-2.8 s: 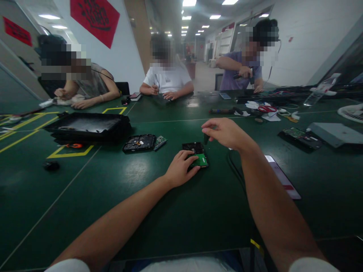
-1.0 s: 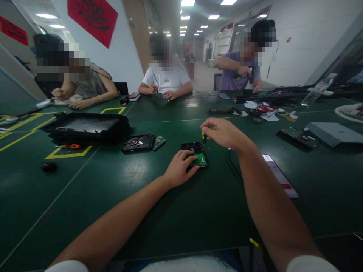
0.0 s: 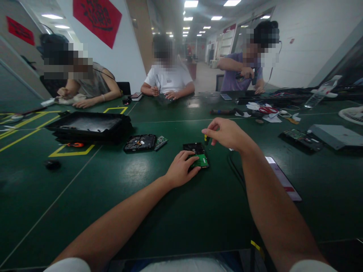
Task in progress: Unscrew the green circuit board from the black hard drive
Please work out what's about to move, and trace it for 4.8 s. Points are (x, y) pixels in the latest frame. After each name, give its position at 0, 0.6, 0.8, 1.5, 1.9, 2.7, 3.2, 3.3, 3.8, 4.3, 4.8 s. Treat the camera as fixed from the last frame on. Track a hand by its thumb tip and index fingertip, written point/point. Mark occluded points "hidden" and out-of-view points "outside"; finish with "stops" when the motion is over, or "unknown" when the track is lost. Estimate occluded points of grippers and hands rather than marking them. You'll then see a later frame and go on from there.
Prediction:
yellow and black screwdriver: (206, 140) (206, 140) (207, 137) (204, 136) (207, 130) (211, 138) (213, 137) (212, 138) (210, 134) (207, 137) (205, 134)
right hand: (204, 130)/(208, 132) (203, 131)/(207, 132) (207, 129)/(205, 130) (202, 127)/(205, 129) (203, 129)/(204, 126) (210, 142)/(213, 126) (209, 141)/(213, 126) (209, 140)/(211, 126) (207, 135)/(207, 126) (205, 125)/(207, 129) (203, 134)/(202, 130)

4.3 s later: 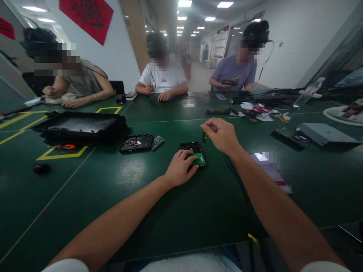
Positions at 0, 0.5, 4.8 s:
left hand: (197, 166)/(198, 158) (197, 166)/(198, 157) (187, 158)/(182, 155)
right hand: (203, 125)/(204, 129) (201, 133)/(200, 130) (206, 140)/(207, 128)

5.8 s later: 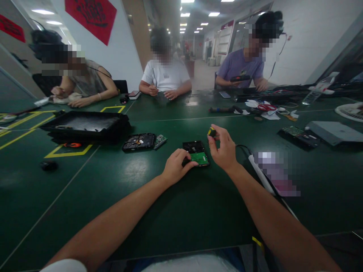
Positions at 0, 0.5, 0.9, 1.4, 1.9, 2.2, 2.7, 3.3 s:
left hand: (195, 161)/(190, 160) (193, 158)/(192, 160) (195, 162)/(190, 161) (193, 159)/(191, 160) (194, 161)/(189, 162) (192, 159)/(189, 160) (196, 162)/(192, 161) (198, 169)/(199, 158)

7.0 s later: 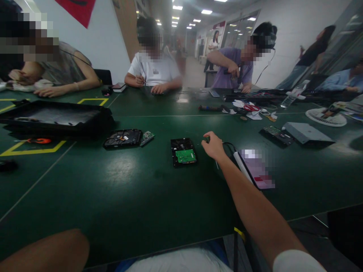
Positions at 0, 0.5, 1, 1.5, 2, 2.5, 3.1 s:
black hard drive with green circuit board: (184, 152) (184, 152) (184, 152) (184, 151) (183, 152) (176, 156) (177, 154)
right hand: (203, 140)/(204, 137) (198, 143)/(198, 143) (200, 145)/(200, 146) (200, 145)/(199, 147) (199, 145)/(199, 145) (200, 148)/(199, 150) (194, 149)/(193, 150)

